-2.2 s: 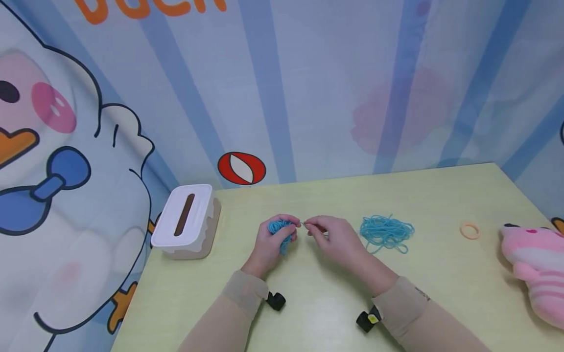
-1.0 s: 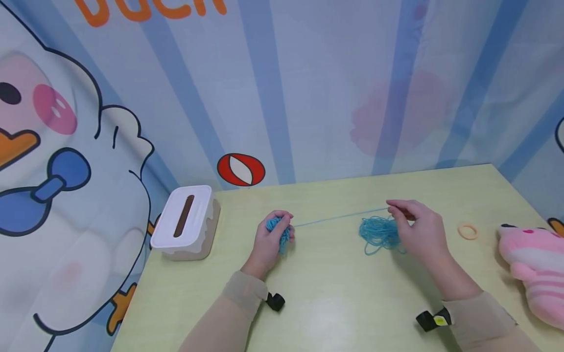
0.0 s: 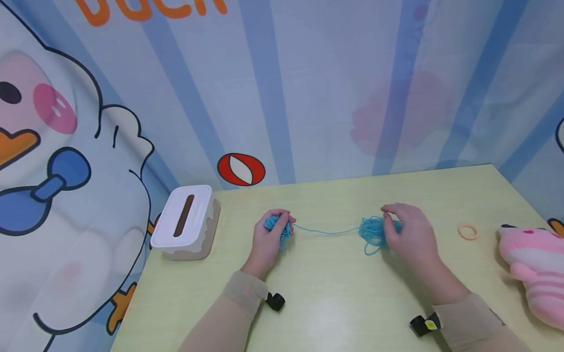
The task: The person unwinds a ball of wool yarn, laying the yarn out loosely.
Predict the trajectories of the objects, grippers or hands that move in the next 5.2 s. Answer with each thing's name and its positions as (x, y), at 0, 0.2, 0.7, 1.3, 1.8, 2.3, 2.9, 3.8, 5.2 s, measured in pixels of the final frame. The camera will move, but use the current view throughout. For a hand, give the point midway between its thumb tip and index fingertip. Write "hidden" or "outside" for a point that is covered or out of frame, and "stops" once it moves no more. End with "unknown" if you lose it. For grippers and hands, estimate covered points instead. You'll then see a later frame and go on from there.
right hand: (373, 210) (329, 216) (303, 223) (345, 215) (375, 211) (394, 211) (392, 212) (322, 218) (398, 219)

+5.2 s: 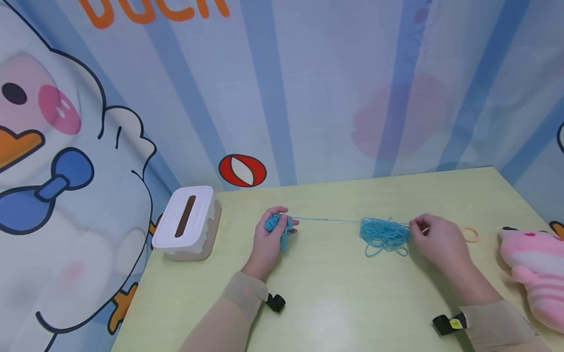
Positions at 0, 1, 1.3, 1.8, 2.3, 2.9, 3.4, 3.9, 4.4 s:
left hand: (286, 210) (301, 220) (301, 220) (297, 217) (288, 215) (287, 211) (290, 211) (292, 214) (288, 211)
right hand: (399, 221) (307, 226) (320, 211) (350, 203) (386, 206) (391, 222) (339, 210) (303, 228) (339, 211)

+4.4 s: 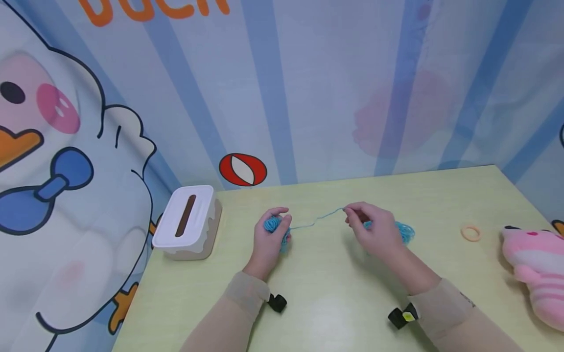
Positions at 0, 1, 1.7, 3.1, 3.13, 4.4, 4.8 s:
right hand: (340, 210) (402, 218) (346, 213) (361, 204) (363, 203) (354, 216) (302, 227)

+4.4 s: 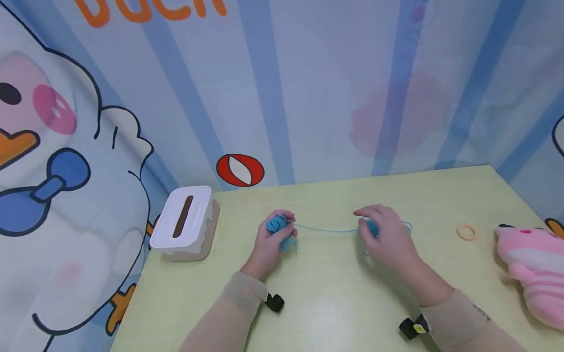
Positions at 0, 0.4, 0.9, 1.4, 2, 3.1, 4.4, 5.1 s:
left hand: (292, 217) (293, 216) (291, 213) (291, 220) (285, 215) (282, 207) (286, 216) (287, 217)
right hand: (351, 215) (300, 227) (329, 210) (369, 203) (394, 211) (298, 235) (384, 223) (370, 230)

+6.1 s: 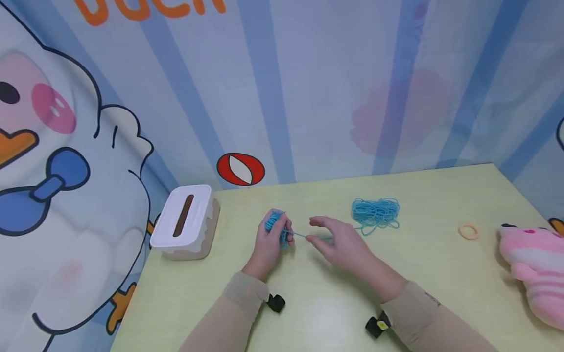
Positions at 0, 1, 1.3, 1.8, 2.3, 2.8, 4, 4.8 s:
blue yarn ball: (276, 225) (279, 228) (279, 227) (274, 225) (281, 226) (288, 230) (283, 228) (282, 227)
right hand: (307, 223) (331, 218) (353, 212) (386, 210) (390, 222) (371, 215) (347, 212) (386, 207)

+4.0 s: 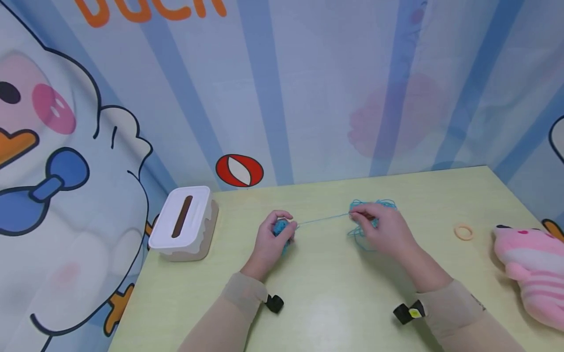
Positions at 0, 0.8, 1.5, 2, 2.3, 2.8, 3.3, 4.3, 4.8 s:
left hand: (292, 217) (288, 216) (282, 212) (288, 211) (291, 215) (289, 212) (288, 211) (284, 208) (290, 213)
right hand: (345, 213) (384, 209) (393, 217) (378, 207) (314, 214) (304, 219) (335, 209) (390, 217) (383, 217)

